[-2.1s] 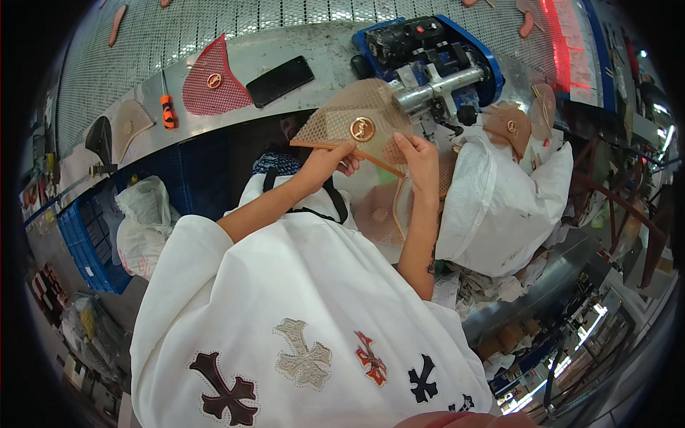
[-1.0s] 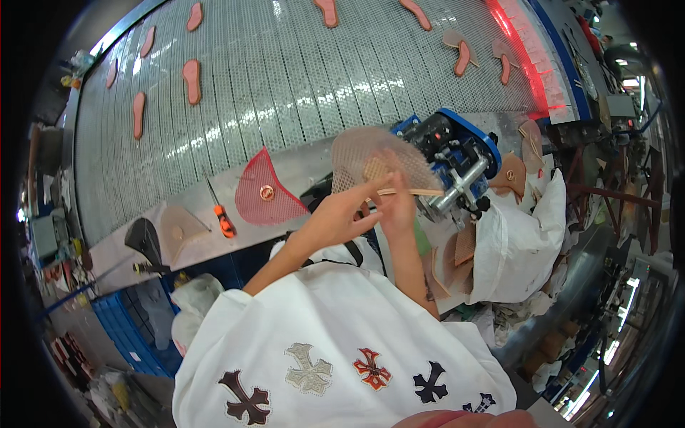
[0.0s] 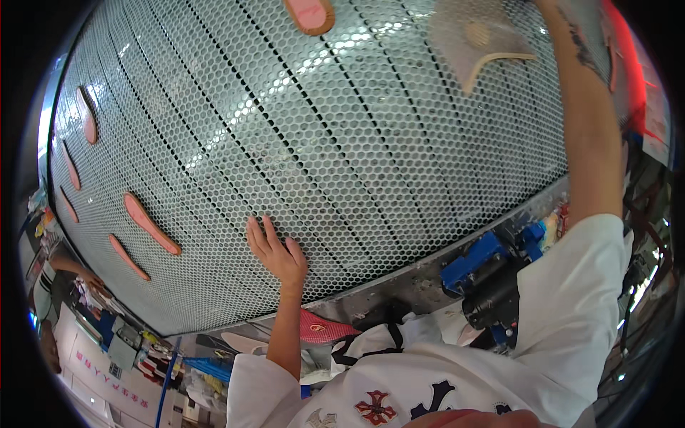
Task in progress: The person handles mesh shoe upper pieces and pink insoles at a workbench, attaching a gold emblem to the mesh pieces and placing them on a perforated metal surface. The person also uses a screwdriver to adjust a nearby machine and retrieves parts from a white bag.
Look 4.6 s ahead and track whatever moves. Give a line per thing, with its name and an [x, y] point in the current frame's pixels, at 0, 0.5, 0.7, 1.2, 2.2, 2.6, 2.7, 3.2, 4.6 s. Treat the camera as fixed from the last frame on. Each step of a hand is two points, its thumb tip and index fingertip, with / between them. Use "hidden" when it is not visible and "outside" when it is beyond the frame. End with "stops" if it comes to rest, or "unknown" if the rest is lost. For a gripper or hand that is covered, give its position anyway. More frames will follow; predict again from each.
tan mesh shoe upper with gold emblem: hidden hidden hidden hidden [482, 322] [491, 322] [494, 321] [495, 342] [478, 318]
pink insole: outside [512, 36] [501, 103] [550, 119] stops
left hand: [285, 238]/[265, 218] [291, 238]/[263, 219] [273, 275]/[233, 255] [357, 345]/[347, 332] [451, 354]/[459, 345] [470, 353]/[477, 343] [467, 353]/[473, 343] [475, 379]/[484, 357] [482, 328]/[481, 325]
right hand: outside [514, 75]/[546, 48] [523, 164]/[559, 122] [502, 337]/[517, 334] [492, 332]/[498, 330] [503, 337]/[506, 329] [504, 337]/[508, 328] [488, 369]/[496, 362] [493, 342]/[495, 336]

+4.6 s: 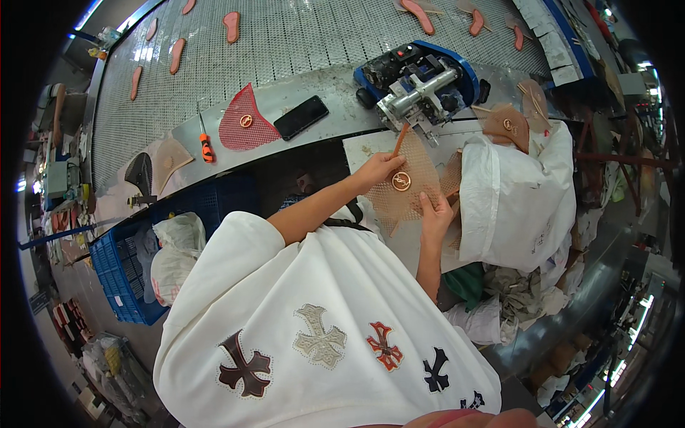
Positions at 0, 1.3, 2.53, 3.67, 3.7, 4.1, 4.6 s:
tan mesh shoe upper with gold emblem: [404, 182] [372, 128] [385, 11] stops
pink insole: outside outside outside [374, 9] [373, 10] [397, 20] [397, 20]
left hand: [402, 158]/[403, 168] [373, 140]/[376, 154] [258, 68]/[258, 59] [234, 81]/[233, 78] [231, 84]/[230, 80] [243, 112]/[247, 105] [280, 138]/[287, 129]
right hand: [423, 193]/[424, 187] [410, 132]/[409, 139] [386, 22]/[394, 32] [380, 35]/[393, 26] [376, 38]/[391, 29] [315, 142]/[317, 139] [401, 208]/[403, 216]

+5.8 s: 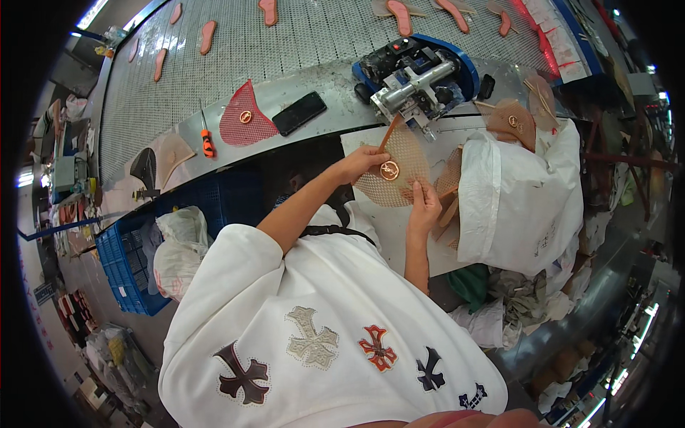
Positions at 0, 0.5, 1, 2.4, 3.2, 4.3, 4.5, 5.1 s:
tan mesh shoe upper with gold emblem: [391, 168] [379, 146] [369, 136] [321, 91] [346, 11] stops
left hand: [387, 155]/[392, 163] [373, 131]/[378, 139] [356, 140]/[363, 150] [278, 118]/[276, 87] [229, 82]/[233, 75] [237, 122]/[242, 106] [252, 148]/[257, 123] [331, 163]/[342, 152]
right hand: [416, 183]/[415, 178] [405, 158]/[402, 154] [398, 132]/[394, 136] [302, 85]/[296, 82] [297, 19]/[306, 12] [288, 117]/[292, 96] [363, 184]/[380, 175] [391, 190]/[395, 192]

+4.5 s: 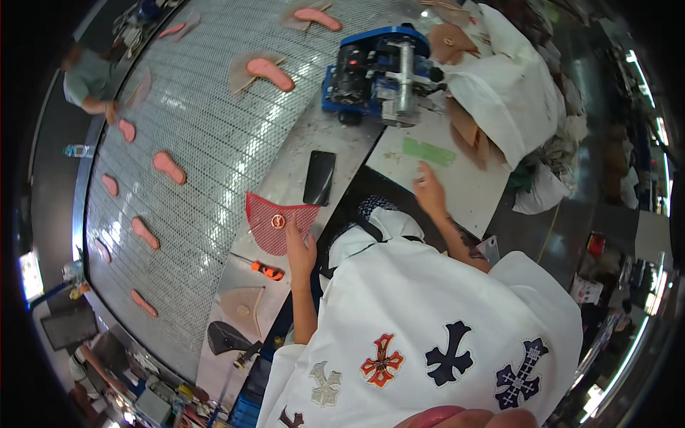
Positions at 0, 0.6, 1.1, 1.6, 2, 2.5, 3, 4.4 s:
tan mesh shoe upper with gold emblem: hidden [444, 150] [436, 167] [440, 184] [427, 183] [417, 156] [355, 222] [331, 291]
left hand: [309, 236]/[294, 215] [394, 188]/[388, 174] [426, 180]/[426, 180] [440, 181]/[439, 179] [413, 162]/[409, 157] [405, 141]/[406, 142] [335, 228]/[336, 220] [318, 297]/[319, 289]
right hand: [413, 181]/[418, 164] [444, 168]/[447, 167] [447, 220]/[441, 214] [454, 147]/[435, 152] [436, 153]/[426, 144] [430, 135]/[423, 126] [433, 179]/[426, 180] [440, 187]/[438, 170]

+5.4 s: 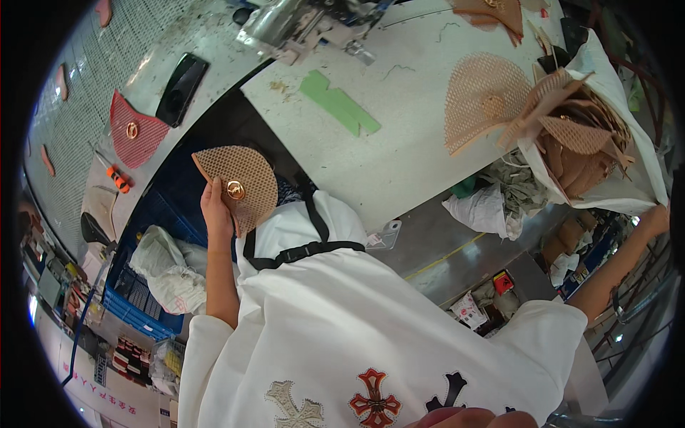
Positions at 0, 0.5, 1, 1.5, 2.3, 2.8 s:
tan mesh shoe upper with gold emblem: [238, 187] [241, 181] [226, 197] [229, 216] [192, 230] [215, 254]
white woven bag of mesh uppers: [599, 134] [613, 149] [549, 91] [507, 93] stops
left hand: [216, 181]/[224, 176] [220, 173]/[228, 170] [203, 193]/[211, 188] [208, 216]/[214, 210] [175, 233]/[180, 227] [198, 252]/[203, 249]

